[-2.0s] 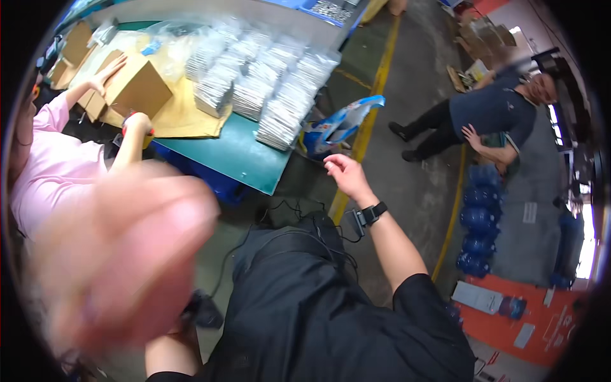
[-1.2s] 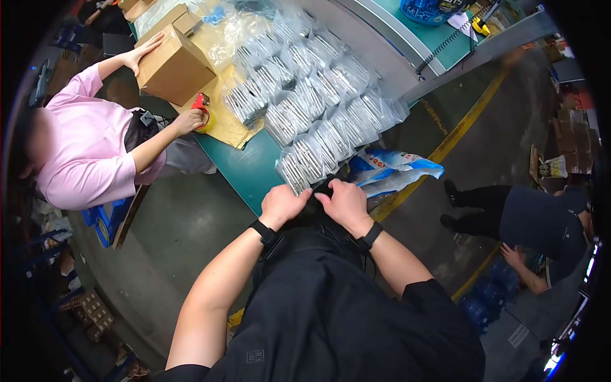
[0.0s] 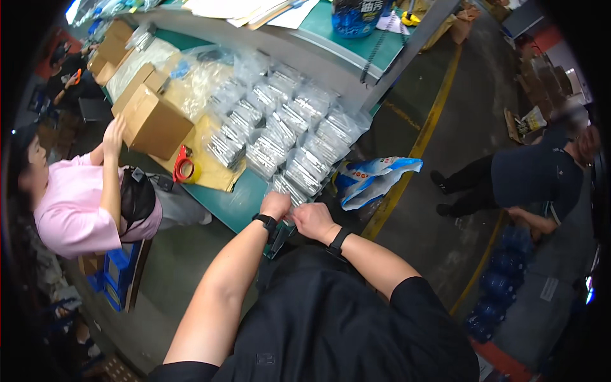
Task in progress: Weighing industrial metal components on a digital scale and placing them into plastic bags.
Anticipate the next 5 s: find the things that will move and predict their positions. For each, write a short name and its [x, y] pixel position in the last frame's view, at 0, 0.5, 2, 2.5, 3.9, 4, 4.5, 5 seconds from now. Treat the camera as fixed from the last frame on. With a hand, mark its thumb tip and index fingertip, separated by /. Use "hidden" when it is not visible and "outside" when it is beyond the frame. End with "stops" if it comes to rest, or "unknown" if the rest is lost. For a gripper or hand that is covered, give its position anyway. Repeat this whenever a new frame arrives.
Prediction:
bunch of bagged metal rods: [286, 194] [285, 206] [263, 263] [214, 346] [111, 376] [108, 374] [78, 339] [51, 287]
bunch of bagged metal rods: [307, 171] [304, 172] [313, 187] [247, 272] [93, 336] [92, 335] [73, 313] [54, 276]
left hand: [290, 192]/[283, 206] [283, 202]/[281, 215] [258, 267]/[269, 276] [209, 348]/[219, 353] [113, 378]/[114, 377] [109, 376]/[111, 375] [78, 340]/[80, 340] [51, 288]/[52, 290]
right hand: [294, 219]/[299, 221] [304, 176]/[320, 159] [304, 188]/[323, 186] [233, 275]/[240, 281] [90, 336]/[91, 336] [88, 335]/[90, 335] [70, 312]/[72, 313] [52, 276]/[54, 279]

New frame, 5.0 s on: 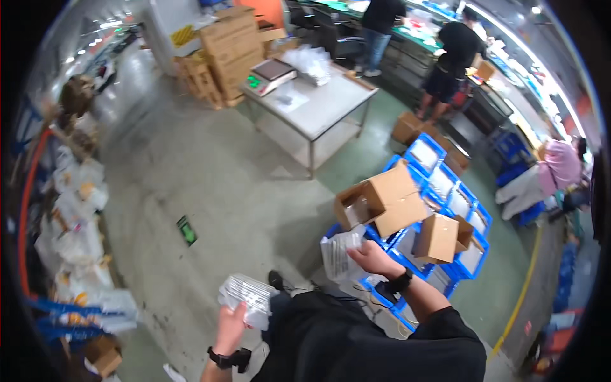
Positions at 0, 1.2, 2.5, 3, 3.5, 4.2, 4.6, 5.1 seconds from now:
bunch of bagged metal rods: [246, 297] [303, 108] [304, 114] [307, 116] [309, 117] [309, 117] [309, 117] hidden
bunch of bagged metal rods: [342, 254] [318, 96] [316, 108] [320, 112] [321, 111] [321, 111] [321, 111] hidden
left hand: [243, 302]/[247, 309] [315, 112]/[312, 122] [313, 120]/[312, 129] [303, 127]/[308, 135] [296, 127]/[299, 135] [263, 163]/[259, 167] [334, 221]/[327, 223] [444, 326]/[438, 328]
right hand: [349, 253]/[360, 262] [326, 103]/[336, 105] [324, 111]/[333, 116] [328, 108]/[324, 115] [359, 109]/[354, 116] [327, 304]/[321, 301] [296, 366]/[294, 361] outside

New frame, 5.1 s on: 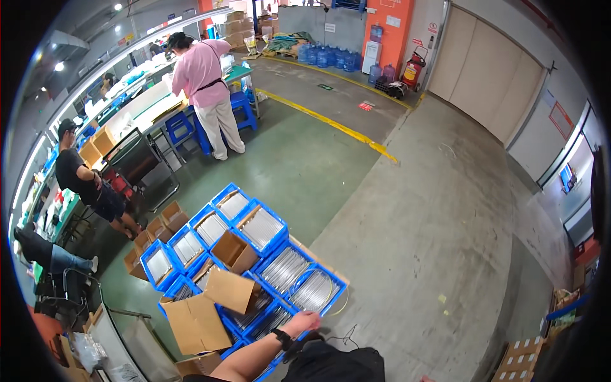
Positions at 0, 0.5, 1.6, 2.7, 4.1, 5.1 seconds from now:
left hand: [313, 314]/[314, 320] [368, 179]/[371, 191] [288, 69]/[290, 73] [241, 54]/[243, 56] [229, 56]/[233, 59] [237, 60]/[241, 61]
right hand: [407, 380]/[408, 378] [436, 243]/[434, 249] [336, 87]/[338, 89] [233, 54]/[230, 50] [235, 59]/[236, 58] [242, 57]/[244, 57]

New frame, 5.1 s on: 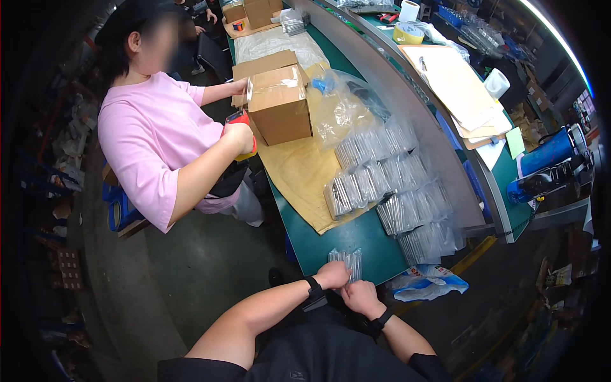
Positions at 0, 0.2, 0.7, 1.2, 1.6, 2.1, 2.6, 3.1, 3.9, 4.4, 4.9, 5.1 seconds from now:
left hand: [352, 270]/[341, 281] [346, 274]/[335, 285] [341, 272]/[328, 285] [337, 271]/[326, 282] [337, 267]/[329, 275] [338, 266]/[330, 276] [340, 271]/[329, 282] [343, 271]/[331, 284] [347, 272]/[334, 285] [347, 273]/[335, 286] [351, 272]/[336, 288] [352, 274]/[340, 287]
right hand: [342, 289]/[349, 293] [337, 293]/[344, 297] [425, 256]/[438, 247] [424, 247]/[453, 238] [425, 249]/[437, 243] [433, 254]/[442, 248] [434, 249]/[441, 245] [430, 247]/[445, 241] [434, 239]/[440, 238] [437, 235]/[443, 238] [427, 244]/[441, 244] [427, 244]/[440, 248]

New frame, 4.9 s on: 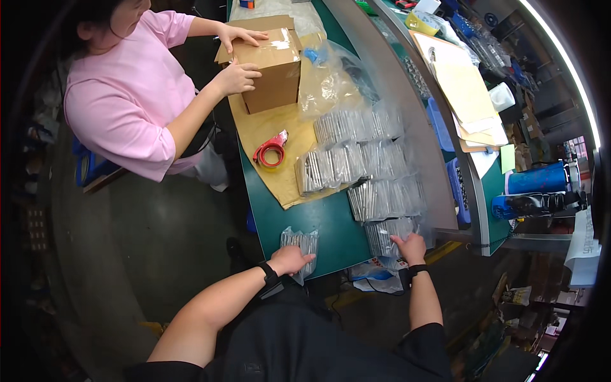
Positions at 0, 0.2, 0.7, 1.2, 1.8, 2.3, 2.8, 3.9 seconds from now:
bunch of bagged metal rods: [300, 251] [302, 253] [296, 254] [226, 275] [99, 279] [64, 268] [41, 235] [33, 153]
bunch of bagged metal rods: [387, 239] [389, 242] [373, 261] [310, 291] [140, 247] [73, 185] [50, 172] [45, 129]
left hand: [311, 255]/[295, 269] [313, 257]/[298, 269] [299, 261]/[286, 274] [221, 280]/[222, 288] [98, 282]/[103, 283] [62, 272]/[65, 270] [40, 238]/[42, 238] [31, 154]/[32, 154]
right hand: [393, 237]/[408, 240] [394, 237]/[406, 243] [378, 258]/[387, 269] [317, 295]/[330, 306] [145, 242]/[157, 248] [75, 182]/[81, 180] [51, 168]/[54, 166] [46, 129]/[47, 132]

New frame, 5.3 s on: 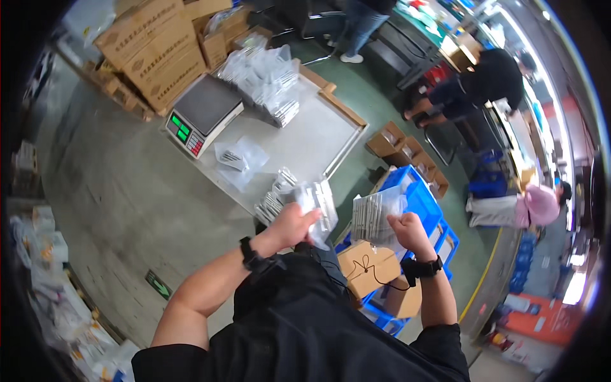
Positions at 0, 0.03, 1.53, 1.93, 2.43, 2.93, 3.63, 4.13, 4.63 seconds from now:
bunch of bagged metal rods: [315, 209] [321, 201] [305, 173] [303, 181] [304, 177] stops
bunch of bagged metal rods: [377, 217] [377, 207] [324, 158] [315, 160] stops
left hand: [310, 216]/[312, 227] [320, 206]/[320, 217] [309, 166]/[300, 175] [299, 169]/[290, 171] [296, 168]/[289, 166] [345, 149]/[343, 136] [361, 334]/[373, 323] [308, 356]/[300, 352] outside
right hand: [385, 223]/[393, 238] [386, 211]/[395, 227] [331, 142]/[327, 148] [319, 151]/[317, 146] [335, 137]/[321, 145] [379, 114]/[350, 105] [383, 328]/[374, 308] outside outside

